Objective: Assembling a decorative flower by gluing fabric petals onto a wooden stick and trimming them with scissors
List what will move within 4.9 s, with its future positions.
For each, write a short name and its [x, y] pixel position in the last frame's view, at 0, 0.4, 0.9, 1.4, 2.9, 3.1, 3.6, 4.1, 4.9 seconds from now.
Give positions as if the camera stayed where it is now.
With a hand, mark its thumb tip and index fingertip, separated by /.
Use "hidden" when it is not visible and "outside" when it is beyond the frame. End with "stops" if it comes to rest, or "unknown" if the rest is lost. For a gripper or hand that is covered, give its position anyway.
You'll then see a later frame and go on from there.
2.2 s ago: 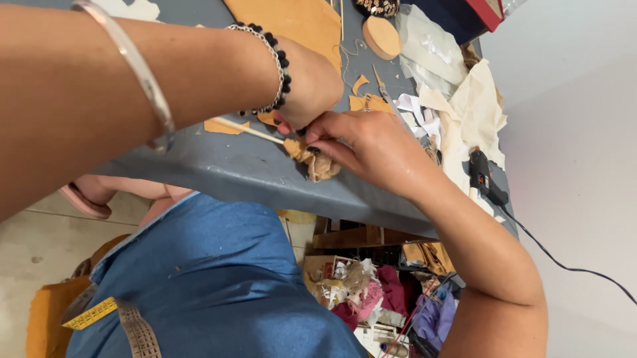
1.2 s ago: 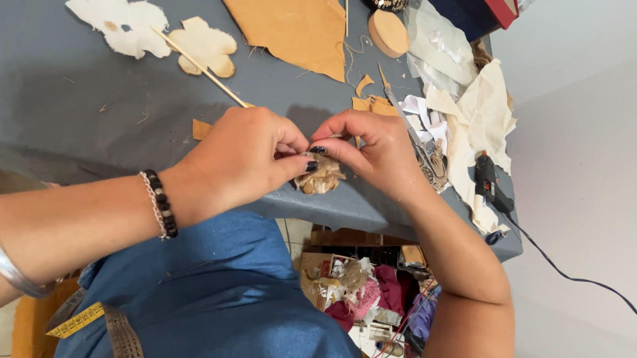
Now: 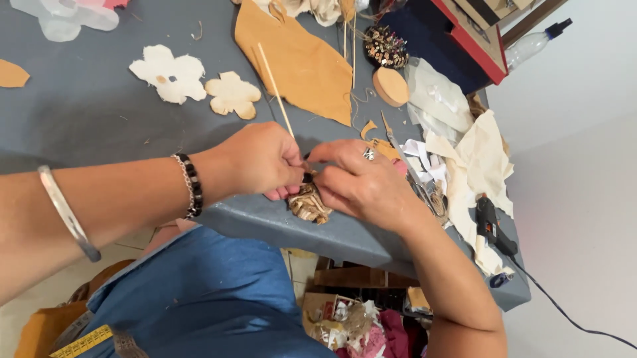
tan fabric flower on wooden stick: [308, 194] [311, 191] [308, 190] [302, 199] [295, 206] stops
left hand: [305, 180]/[299, 186] [298, 177]/[285, 189] [296, 176]/[304, 183] [297, 187]/[302, 199] [281, 200]/[288, 199] [280, 205]/[295, 185] [278, 194]/[282, 200] [273, 190]/[279, 200] [278, 193]/[289, 201]
right hand: [315, 182]/[321, 183] [312, 175]/[315, 174] [318, 174]/[316, 172] [309, 194]/[311, 182] [299, 195]/[301, 191] [300, 193]/[302, 188] [303, 193]/[306, 181] [308, 191]/[303, 192] [302, 200]/[307, 195]

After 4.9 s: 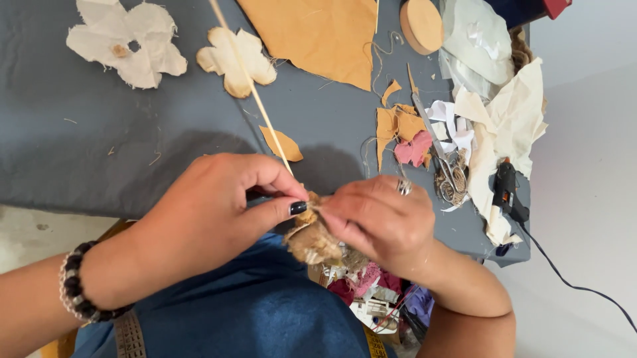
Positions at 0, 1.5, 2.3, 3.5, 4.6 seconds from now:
tan fabric flower on wooden stick: [310, 224] [280, 326] [284, 324] [276, 315] [269, 331]
left hand: [290, 204]/[304, 209] [272, 343]/[283, 336] [259, 335]/[264, 331] [227, 325]/[236, 324] [258, 339]/[268, 332]
right hand: [320, 215]/[326, 207] [294, 345]/[294, 332] [315, 319]/[315, 314] [314, 308]/[313, 304] [280, 331]/[270, 316]

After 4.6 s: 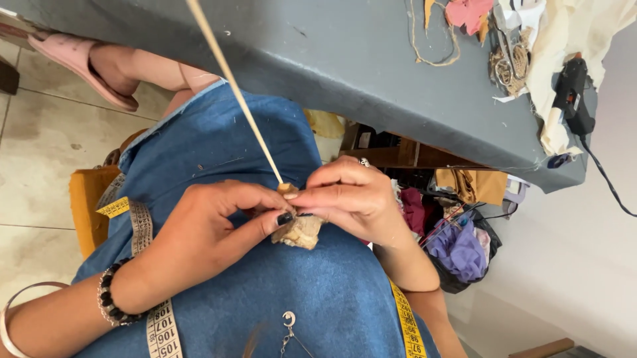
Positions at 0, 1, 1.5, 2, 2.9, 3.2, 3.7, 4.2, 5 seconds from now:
tan fabric flower on wooden stick: [294, 211] [285, 206] [290, 196] [287, 199] [288, 199] [288, 210] [328, 73] [342, 51] [346, 40]
left hand: [281, 217]/[292, 214] [279, 200]/[280, 193] [278, 204]/[291, 202] [280, 208]/[287, 201] [267, 185]/[275, 184] [286, 189]/[290, 192] [270, 129]/[254, 99] [304, 70]/[298, 72] [311, 65]/[313, 11]
right hand: [305, 211]/[294, 196] [288, 192]/[295, 188] [298, 191]/[298, 188] [302, 209]/[301, 201] [302, 228]/[304, 214] [320, 210]/[313, 173] [334, 119]/[309, 107] [327, 104]/[305, 96] [327, 92]/[304, 89]

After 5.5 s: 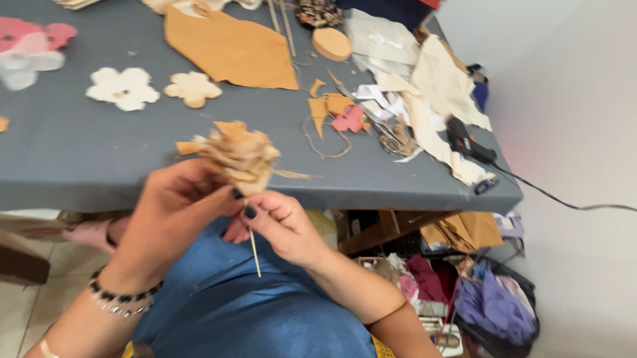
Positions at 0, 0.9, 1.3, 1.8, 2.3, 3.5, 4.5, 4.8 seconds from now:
tan fabric flower on wooden stick: [242, 174] [209, 145] [211, 169] [206, 162] [216, 167] [212, 160] [216, 173] [207, 183]
metal scissors: [370, 117] [367, 109] [372, 97] [434, 62] [287, 226] [271, 233] [266, 235] [266, 264]
frayed burlap scrap: [396, 139] [396, 139] [405, 131] [382, 159] stops
left hand: [241, 190]/[236, 191] [216, 167]/[220, 141] [210, 189]/[209, 162] [207, 186]/[204, 159] [215, 191]/[212, 172] [217, 185]/[209, 160] [220, 190]/[212, 168] [212, 202]/[213, 185]
right hand: [249, 211]/[236, 210] [395, 138]/[385, 117] [403, 123]/[398, 109] [410, 91]/[415, 95] [291, 286]/[277, 258] [276, 300]/[300, 249] [267, 285]/[300, 252] [275, 307]/[288, 271]

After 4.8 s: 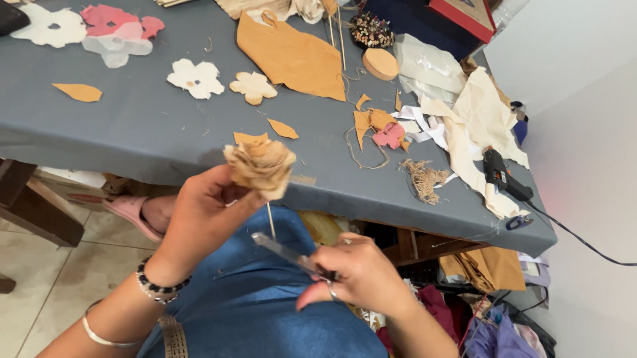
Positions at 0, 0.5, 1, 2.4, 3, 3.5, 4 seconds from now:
tan fabric flower on wooden stick: [261, 177] [239, 181] [253, 192] [219, 203] [235, 191] [250, 204] [383, 52]
metal scissors: [302, 262] [336, 140] [325, 141] stops
left hand: [263, 195]/[265, 180] [250, 198]/[245, 185] [264, 205]/[256, 204] [234, 224]/[225, 206] [245, 212]/[236, 194] [251, 223]/[243, 202] [242, 231]/[218, 155]
right hand: [304, 304]/[320, 272] [366, 170]/[359, 149] [274, 210]/[284, 205] [238, 252]/[238, 248] [240, 241]/[240, 238] [246, 232]/[253, 234] [332, 121]/[328, 122]

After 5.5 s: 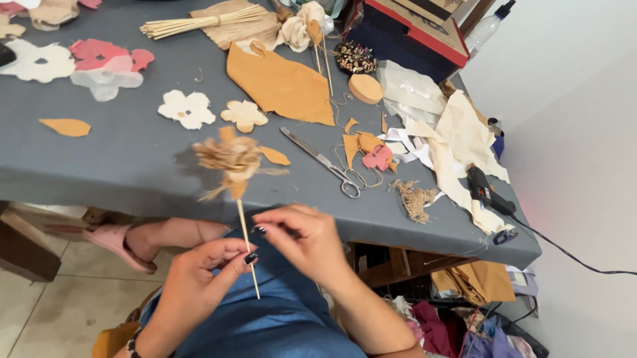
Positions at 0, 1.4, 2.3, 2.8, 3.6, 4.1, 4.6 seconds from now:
tan fabric flower on wooden stick: [234, 177] [215, 136] [226, 132] [234, 133] [244, 143] [215, 133] [211, 135]
orange fabric leaf: [275, 156] [275, 156] [268, 151] [257, 149] [259, 164] [294, 155] [276, 181]
left hand: [243, 260]/[250, 249] [237, 212]/[242, 208] [245, 213]/[245, 204] [252, 211]/[253, 205] [252, 207]/[253, 201] [243, 199]/[241, 215] [267, 199]/[266, 177]
right hand: [263, 226]/[258, 219] [286, 150]/[283, 133] [277, 142]/[278, 137] [264, 149]/[269, 144] [265, 173]/[281, 161] [301, 164]/[319, 154] [283, 194]/[303, 176]

